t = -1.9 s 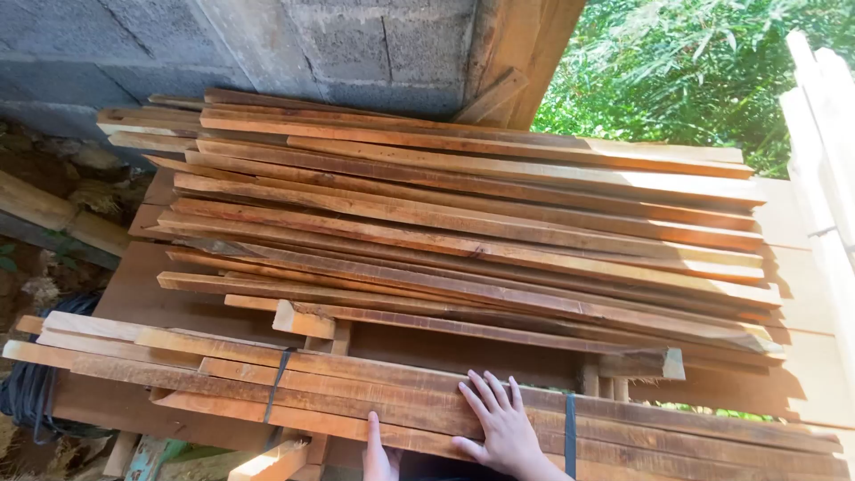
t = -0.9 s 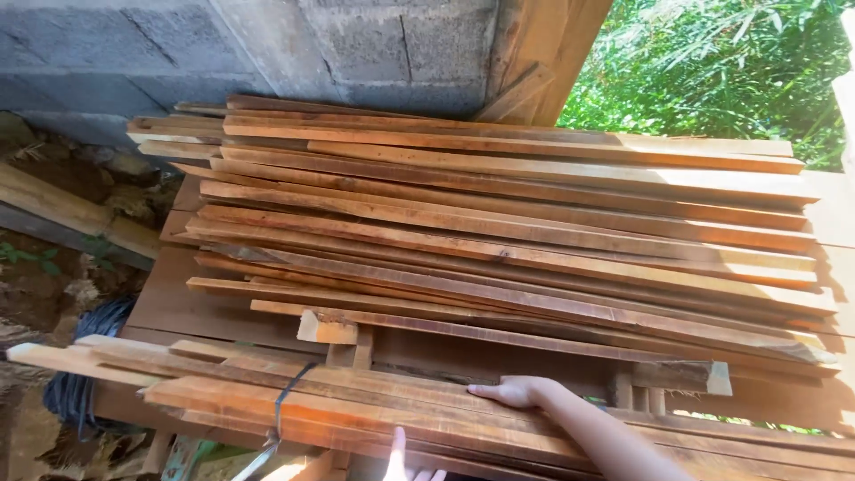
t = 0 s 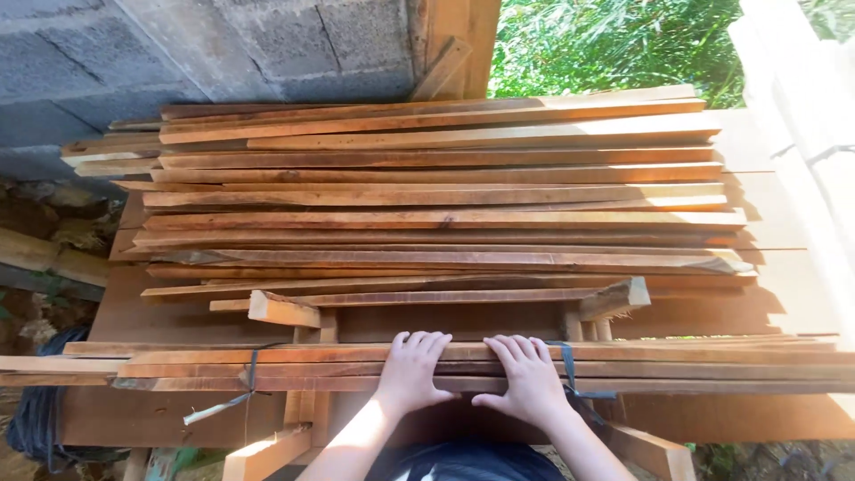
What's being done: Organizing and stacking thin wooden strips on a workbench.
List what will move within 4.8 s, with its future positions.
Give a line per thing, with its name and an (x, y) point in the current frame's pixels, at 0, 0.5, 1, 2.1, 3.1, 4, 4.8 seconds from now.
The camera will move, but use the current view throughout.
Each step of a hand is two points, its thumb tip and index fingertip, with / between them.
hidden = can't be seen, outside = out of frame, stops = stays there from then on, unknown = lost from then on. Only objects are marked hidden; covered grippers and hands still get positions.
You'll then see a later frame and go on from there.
tied bundle of reddish wooden strips: (421, 366) (427, 362) (430, 361) (424, 357) (408, 362) (419, 362) (405, 349)
left hand: (453, 393)/(448, 335) (453, 386)/(444, 336) (455, 388)/(447, 337) (378, 330)/(375, 339) (366, 368)/(369, 375) unknown
right hand: (473, 400)/(489, 337) (479, 387)/(489, 334) (528, 337)/(541, 340) (530, 333)/(538, 337) (421, 381)/(425, 336) (458, 385)/(466, 336) (454, 382)/(465, 337)

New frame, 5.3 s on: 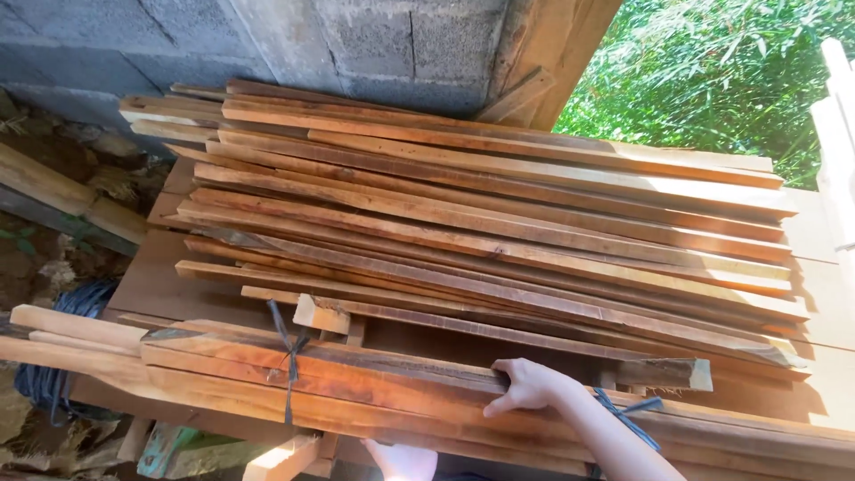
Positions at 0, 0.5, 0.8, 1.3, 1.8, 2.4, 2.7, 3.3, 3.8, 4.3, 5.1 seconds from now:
tied bundle of reddish wooden strips: (441, 405) (442, 410) (456, 403) (464, 407) (476, 420) (491, 402) (490, 412) (468, 413) (452, 398) (420, 422) (396, 378)
right hand: (491, 414)/(497, 373) (469, 394)/(487, 377) (538, 423)/(529, 438) (605, 438)/(573, 425) (626, 451)/(578, 443) (615, 444)/(571, 447) (576, 465)/(564, 478) (555, 367)/(568, 388) (557, 358)/(568, 362) (296, 395)/(296, 365) (262, 362)/(306, 348)

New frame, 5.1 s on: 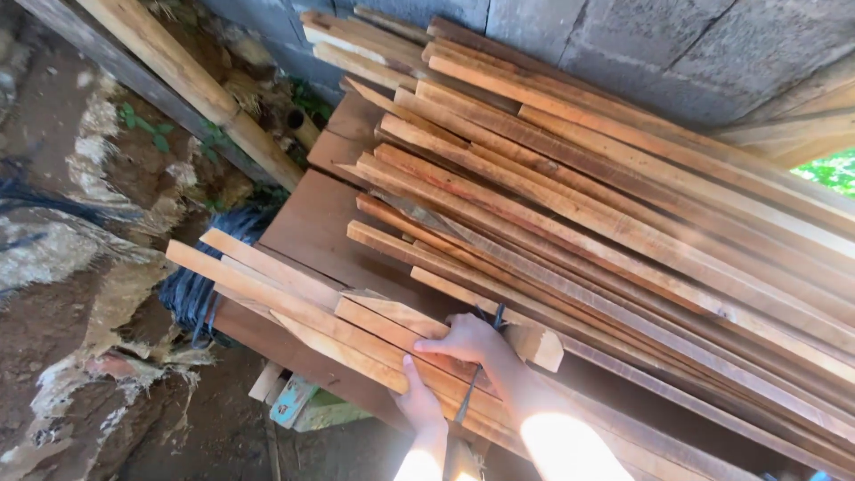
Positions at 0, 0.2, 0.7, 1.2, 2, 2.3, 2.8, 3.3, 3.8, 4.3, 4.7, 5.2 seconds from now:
tied bundle of reddish wooden strips: (601, 448) (594, 439) outside (605, 472) (602, 468) outside outside outside outside outside outside outside
left hand: (405, 364)/(402, 370) (405, 365)/(400, 372) (400, 401)/(403, 412) unknown
right hand: (418, 351)/(456, 345) (419, 352)/(452, 346) (547, 438)/(548, 422) outside/(675, 444) outside/(649, 454) outside/(689, 462) outside outside outside outside outside outside

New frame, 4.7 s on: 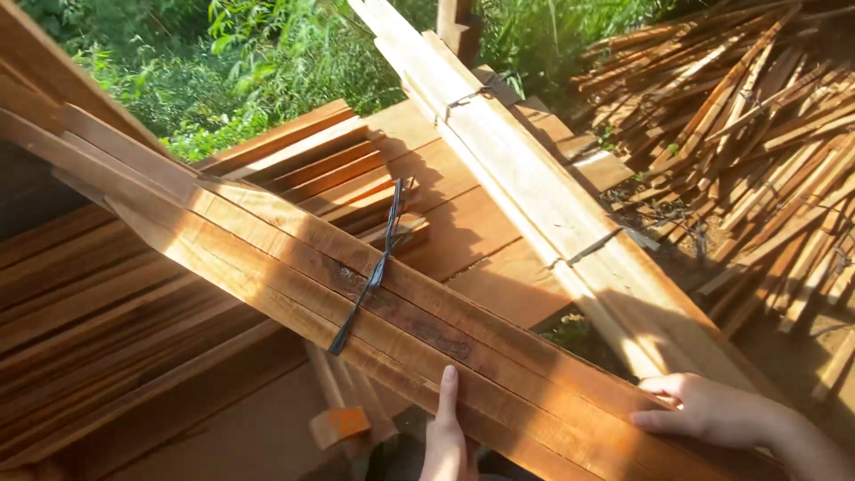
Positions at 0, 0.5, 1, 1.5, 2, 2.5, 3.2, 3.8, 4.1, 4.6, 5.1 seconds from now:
tied bundle of reddish wooden strips: (554, 408) (586, 277) (592, 183) (568, 151) (544, 163) (560, 153) (644, 144) (694, 161) (748, 165) (775, 173) (750, 182)
left hand: (447, 376)/(467, 386) (484, 268)/(493, 282) (504, 151)/(481, 188) (489, 138)/(468, 176) (497, 230)/(486, 239) (549, 272)/(552, 283) (620, 305)/(618, 309) (663, 338)/(642, 343) (690, 350)/(668, 357) (715, 379)/(694, 372) (699, 360)/(654, 356)
right hand: (639, 420)/(647, 412) (617, 319)/(623, 312) (586, 230)/(600, 251) (559, 182)/(574, 218) (577, 231)/(584, 232) (585, 229)/(584, 241) (693, 283)/(683, 283) (704, 323)/(698, 327) (732, 335)/(724, 339) (757, 354)/(724, 340) (737, 335)/(732, 309)

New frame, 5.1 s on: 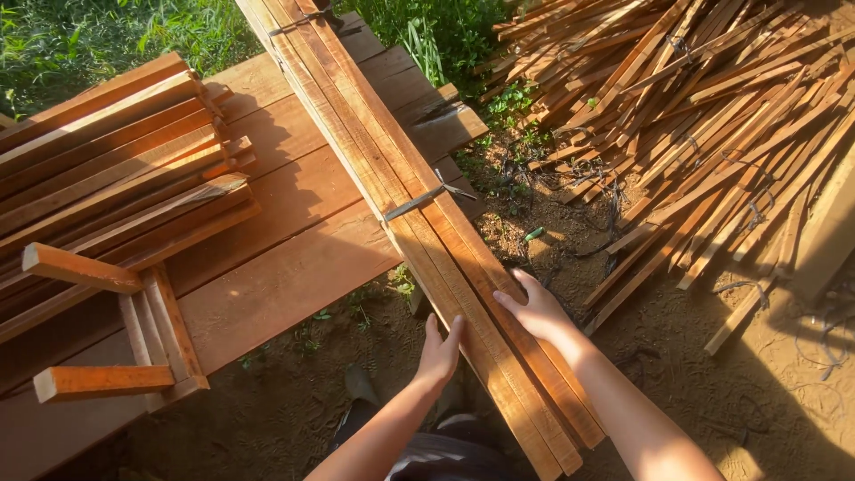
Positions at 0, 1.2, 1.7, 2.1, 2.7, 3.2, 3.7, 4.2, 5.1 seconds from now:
tied bundle of reddish wooden strips: (363, 127) (178, 121) stops
brown wooden strip with dark tapered ends: (27, 281) (27, 281) (27, 281) (27, 281) outside outside outside (52, 417) outside
left hand: (453, 314)/(436, 310) outside outside outside outside outside outside (1, 465)/outside outside
right hand: (494, 294)/(513, 272) (66, 266)/(75, 239) outside outside (51, 341)/(53, 307) (4, 320)/(12, 298) outside (90, 411)/(112, 382) (67, 467)/(96, 432)

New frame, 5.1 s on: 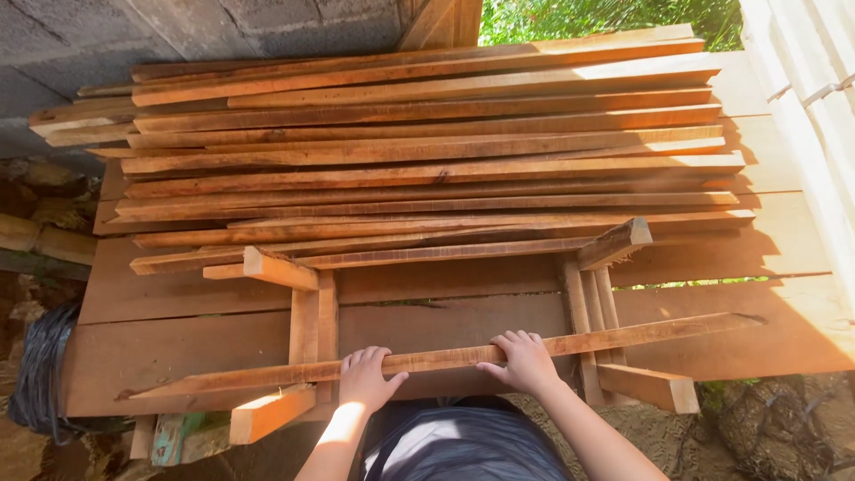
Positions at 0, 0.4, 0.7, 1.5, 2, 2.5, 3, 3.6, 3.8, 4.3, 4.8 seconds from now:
thin square-ended wooden strip: (441, 253) (441, 253) (441, 253) (441, 253) (441, 253) (441, 253) (441, 253) (447, 259) (446, 256) (453, 232) (459, 237)
left hand: (402, 372)/(386, 351) (401, 376)/(387, 355) (403, 377)/(390, 357) (414, 375)/(394, 351) (429, 368)/(421, 354) (430, 377)/(421, 358) (423, 355)/(415, 360) (384, 275)/(375, 251) (383, 272)/(378, 252) (374, 247)/(376, 225) (348, 263)/(344, 238)
right hand: (480, 364)/(495, 343) (481, 372)/(496, 351) (484, 374)/(499, 353) (476, 368)/(489, 340) (477, 362)/(491, 350) (476, 373)/(488, 354) (471, 358)/(484, 356) (502, 265)/(504, 244) (504, 263)/(506, 246) (519, 250)/(523, 234) (531, 249)/(534, 222)

